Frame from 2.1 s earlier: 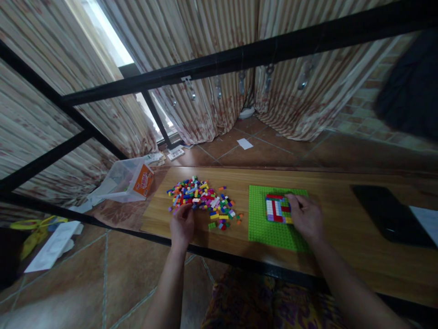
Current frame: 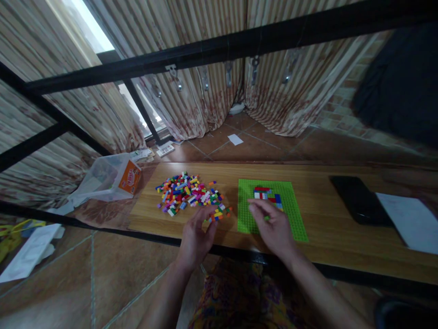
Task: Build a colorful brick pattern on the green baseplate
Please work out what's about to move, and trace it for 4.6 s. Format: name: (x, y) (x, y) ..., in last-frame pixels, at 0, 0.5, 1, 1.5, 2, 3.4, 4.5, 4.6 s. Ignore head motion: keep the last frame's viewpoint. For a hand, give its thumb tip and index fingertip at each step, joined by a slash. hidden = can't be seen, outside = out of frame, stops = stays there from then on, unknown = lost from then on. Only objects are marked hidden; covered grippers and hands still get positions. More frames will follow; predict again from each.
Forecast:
small yellow brick: hidden (228, 230) (227, 233) (227, 237) (221, 214) stops
small dark blue brick: hidden (229, 234) (224, 237) (220, 239) (203, 226) (227, 221) (227, 217) (227, 216)
small orange brick: hidden (224, 233) (222, 247) (215, 236) (200, 229) (193, 214) hidden hidden
left hand: (216, 222)/(218, 210) (230, 236)/(233, 225) (228, 251)/(228, 243) (220, 244)/(217, 230) (203, 231)/(202, 222) (195, 215)/(195, 208) stops
right hand: (252, 208)/(247, 203) (230, 228)/(226, 228) (228, 242)/(228, 243) (231, 236)/(228, 233) (222, 215)/(214, 213) (229, 223)/(225, 222) (236, 220)/(231, 217) (232, 219)/(227, 216)

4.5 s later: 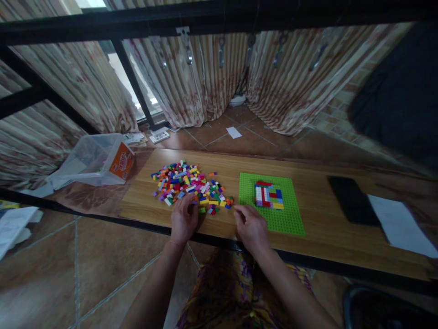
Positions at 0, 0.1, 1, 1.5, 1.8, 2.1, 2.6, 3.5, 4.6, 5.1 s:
small dark blue brick: (228, 208) (228, 208) (231, 208) (229, 212) (230, 211) (231, 212) (231, 214) (203, 216) (184, 201) (184, 201)
small purple brick: hidden hidden hidden (213, 210) (225, 211) (226, 213) (228, 214) hidden hidden hidden
left hand: (196, 205)/(196, 195) (196, 204)/(196, 195) (194, 205)/(196, 196) (214, 212)/(213, 207) (226, 214)/(224, 209) (228, 216)/(225, 210) (230, 217)/(227, 212) (201, 215)/(201, 212) (224, 206)/(228, 201) (225, 205)/(230, 201)
right hand: (238, 212)/(232, 209) (233, 211)/(228, 208) (231, 211)/(228, 207) (231, 212)/(228, 206) (231, 214)/(228, 207) (232, 214)/(229, 208) (233, 217)/(231, 210) (223, 226)/(219, 219) (233, 202)/(230, 204) (239, 204)/(234, 205)

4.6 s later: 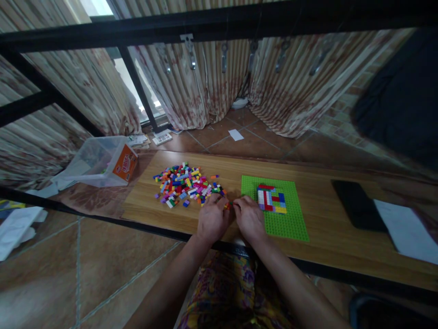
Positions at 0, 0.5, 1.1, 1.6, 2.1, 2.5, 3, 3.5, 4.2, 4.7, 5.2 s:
flat orange brick: (228, 207) (228, 206) (229, 205) (231, 206) (238, 210) (243, 214) (240, 220) (183, 216) (190, 208) (196, 203) (193, 205)
left hand: (226, 209)/(230, 204) (227, 208)/(231, 204) (227, 207)/(230, 207) (232, 207)/(231, 207) (238, 214)/(236, 210) (241, 219)/(244, 216) (240, 226)/(242, 222) (186, 217)/(184, 216) (185, 208)/(186, 203) (196, 212)/(198, 207) (195, 216)/(197, 211)
right hand: (235, 205)/(232, 207) (241, 208)/(236, 208) (234, 207)/(228, 205) (235, 206)/(233, 203) (237, 216)/(239, 211) (242, 220)/(244, 215) (237, 226)/(240, 220) (239, 213)/(235, 210) (225, 208)/(220, 208) (225, 208)/(223, 211) (228, 207)/(226, 209)

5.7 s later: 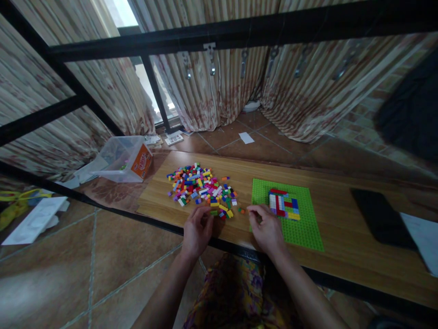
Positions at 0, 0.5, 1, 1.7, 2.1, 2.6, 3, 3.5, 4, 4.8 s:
small green brick: (242, 211) hidden hidden (234, 220) (239, 221) (240, 222) (239, 225) hidden hidden hidden
tiny orange piece: (239, 209) (236, 206) (241, 215) (243, 220) (244, 221) (244, 221) hidden hidden hidden hidden
small lilac brick: hidden hidden hidden hidden hidden hidden hidden hidden (171, 195) (239, 224)
left hand: (212, 216)/(213, 211) (214, 223)/(216, 210) (226, 220)/(229, 216) (236, 225)/(238, 221) (241, 226)/(242, 220) (241, 227)/(245, 224) (239, 227)/(244, 223) (181, 214)/(181, 208) (176, 202)/(178, 198) (241, 225)/(241, 222)
right hand: (252, 213)/(246, 211) (240, 207)/(234, 206) (243, 217)/(238, 214) (244, 221)/(240, 217) (245, 222)/(242, 218) (245, 223)/(243, 220) (242, 223)/(239, 220) (243, 208)/(238, 207) (239, 211)/(235, 209) (239, 230)/(234, 223)

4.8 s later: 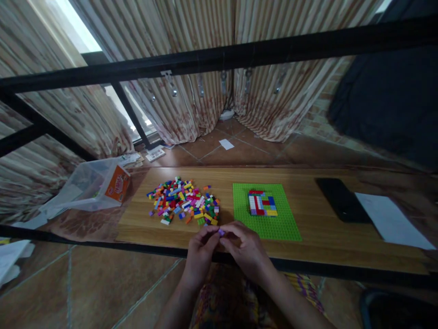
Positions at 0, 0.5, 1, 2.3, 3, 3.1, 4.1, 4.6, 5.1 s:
long light blue brick: hidden hidden hidden (222, 209) (254, 192) stops
left hand: (223, 234)/(224, 231) (227, 236)/(227, 234) (183, 220)/(185, 217) (180, 220)/(182, 218) (242, 195)/(242, 191) (247, 192)/(247, 189) (250, 192)/(252, 190) (249, 192)/(252, 190) (185, 205)/(185, 199)
right hand: (223, 239)/(217, 232) (229, 241)/(222, 235) (216, 227)/(211, 226) (224, 212)/(222, 211) (261, 194)/(258, 196) (261, 193)/(258, 196) (261, 188)/(258, 190) (264, 189)/(260, 191) (273, 190)/(268, 192)

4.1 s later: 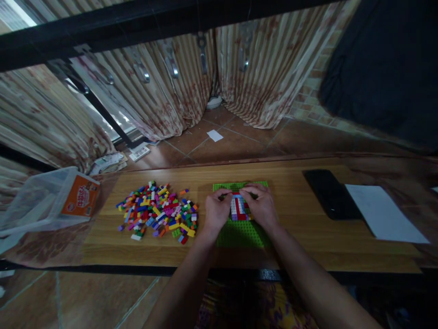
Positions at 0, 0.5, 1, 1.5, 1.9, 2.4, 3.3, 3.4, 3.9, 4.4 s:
blue rectangular brick: hidden hidden hidden hidden (170, 210) (235, 202) (235, 198) stops
left hand: (230, 194)/(233, 192) (230, 195)/(233, 192) (156, 218)/(156, 210) (141, 212)/(143, 209) (169, 215)/(169, 212) (231, 208)/(236, 204) (230, 203)/(232, 195) (230, 203)/(231, 195) (226, 198)/(228, 194) (230, 197)/(230, 193)
right hand: (242, 190)/(239, 192) (244, 191)/(241, 193) (255, 192)/(251, 192) (252, 193)/(249, 193) (253, 191)/(248, 193) (255, 190)/(249, 193) (238, 201)/(237, 195) stops

